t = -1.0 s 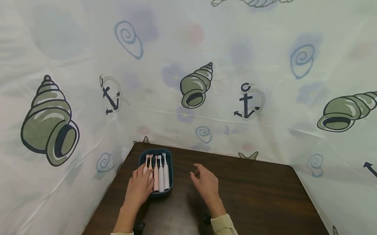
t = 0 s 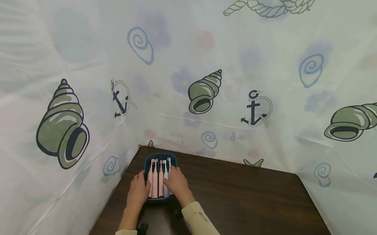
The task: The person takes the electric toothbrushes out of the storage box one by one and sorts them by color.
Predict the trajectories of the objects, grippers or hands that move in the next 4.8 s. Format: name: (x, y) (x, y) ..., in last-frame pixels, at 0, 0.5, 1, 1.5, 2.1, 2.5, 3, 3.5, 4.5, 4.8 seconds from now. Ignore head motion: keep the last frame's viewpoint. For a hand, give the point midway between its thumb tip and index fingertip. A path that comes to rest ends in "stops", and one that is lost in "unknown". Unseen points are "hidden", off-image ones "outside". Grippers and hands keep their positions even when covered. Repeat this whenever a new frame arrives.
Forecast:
white electric toothbrush: (170, 168) (168, 170) (168, 170) (168, 174) (170, 174) (171, 172) (176, 165) (189, 156) (201, 155) (203, 155)
right hand: (163, 172) (162, 172) (162, 175) (162, 178) (162, 178) (164, 170) (169, 160) (183, 151) (194, 150) (196, 152)

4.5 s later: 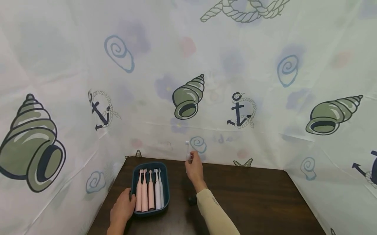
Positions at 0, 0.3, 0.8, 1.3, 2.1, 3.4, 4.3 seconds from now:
right hand: (183, 156) (185, 158) (184, 159) (184, 160) (185, 161) (188, 158) (172, 161)

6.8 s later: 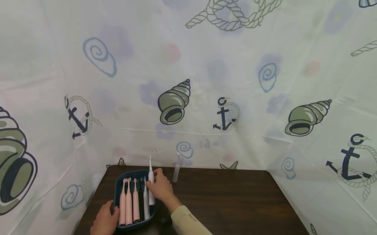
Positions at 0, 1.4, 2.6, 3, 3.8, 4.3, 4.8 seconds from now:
white electric toothbrush: (151, 185) (172, 174) (176, 173) stops
right hand: (146, 177) (168, 171) (171, 173) (171, 173) (172, 175) (175, 175) (173, 171)

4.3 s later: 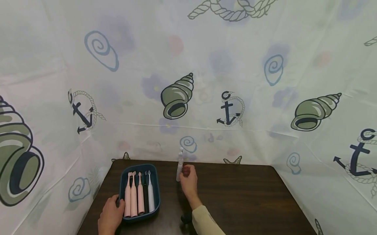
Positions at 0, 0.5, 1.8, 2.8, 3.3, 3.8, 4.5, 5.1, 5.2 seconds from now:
right hand: (178, 170) (177, 166) (140, 185) (137, 186) (139, 186) (138, 190) (141, 185) stops

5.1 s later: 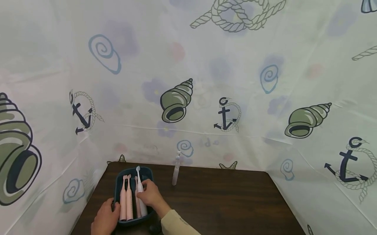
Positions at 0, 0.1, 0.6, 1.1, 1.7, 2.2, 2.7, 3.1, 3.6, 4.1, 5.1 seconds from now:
white electric toothbrush: (141, 193) (141, 193) (142, 192) (150, 185) (160, 180) (166, 179) (173, 177) stops
right hand: (136, 189) (136, 189) (136, 186) (145, 180) (156, 175) (162, 175) (167, 175) (170, 176) stops

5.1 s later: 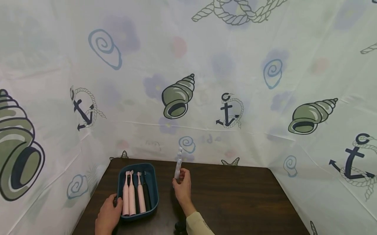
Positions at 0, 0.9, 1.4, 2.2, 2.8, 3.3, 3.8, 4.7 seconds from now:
right hand: (172, 174) (170, 178) (152, 182) (138, 193) (136, 199) stops

